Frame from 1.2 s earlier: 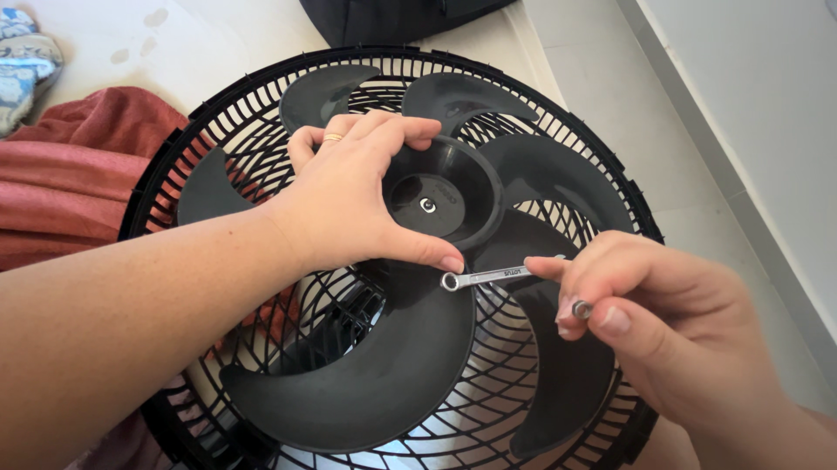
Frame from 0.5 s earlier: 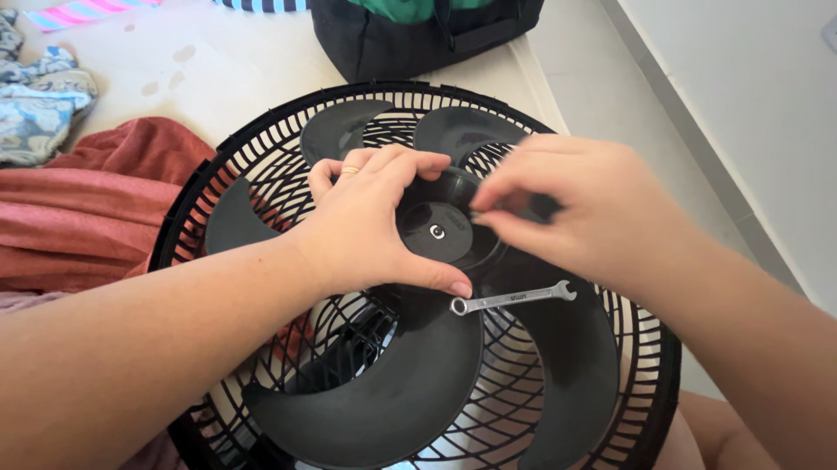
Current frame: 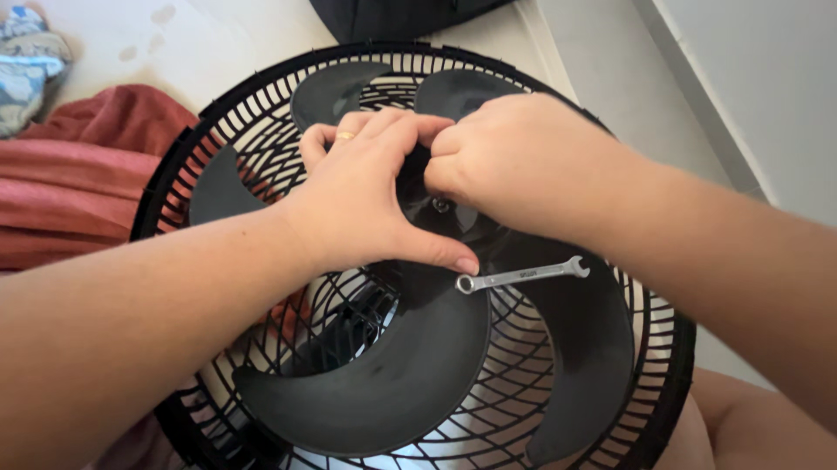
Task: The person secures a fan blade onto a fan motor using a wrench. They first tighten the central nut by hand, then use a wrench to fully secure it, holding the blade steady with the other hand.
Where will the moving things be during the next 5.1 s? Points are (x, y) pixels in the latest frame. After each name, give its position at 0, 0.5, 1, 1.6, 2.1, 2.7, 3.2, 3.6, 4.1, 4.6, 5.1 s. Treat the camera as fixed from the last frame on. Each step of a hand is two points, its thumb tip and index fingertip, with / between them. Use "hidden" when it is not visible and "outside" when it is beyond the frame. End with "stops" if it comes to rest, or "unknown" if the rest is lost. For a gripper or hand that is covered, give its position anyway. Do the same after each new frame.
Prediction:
small metal nut: (441, 204) (437, 202) (435, 203) (437, 205) (440, 206) (436, 204) (438, 204) (437, 203) (435, 202) (450, 198) (465, 194)
right hand: (467, 198)/(469, 194) (463, 203)/(469, 192) (453, 212)/(458, 201) (460, 208)/(443, 201) (457, 204)/(445, 199) (455, 210)/(447, 197) (466, 206)/(447, 197) (460, 201)/(450, 195) (456, 202)/(453, 195) (437, 212)/(458, 193) (475, 190)/(468, 177)

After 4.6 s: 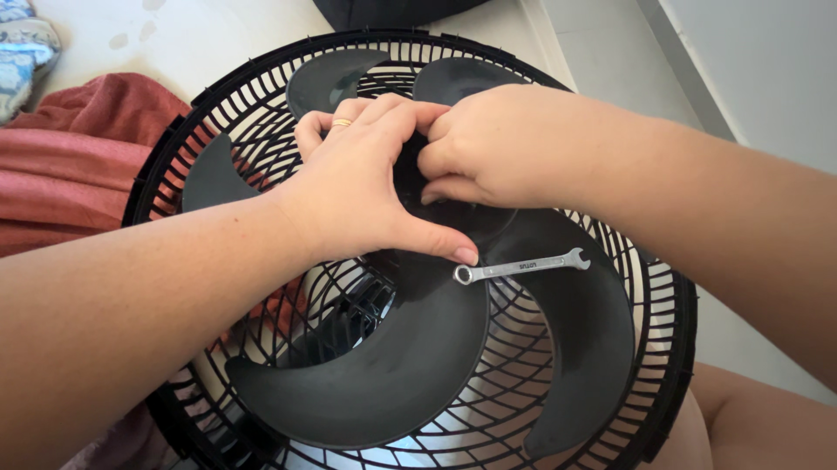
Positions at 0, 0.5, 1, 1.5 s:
left hand: (461, 270)/(448, 120) (463, 273)/(449, 121) (457, 276)/(446, 121) (434, 226)/(450, 152)
right hand: (438, 203)/(460, 184) (477, 182)/(470, 168) (473, 188)/(467, 171) (471, 213)/(456, 200)

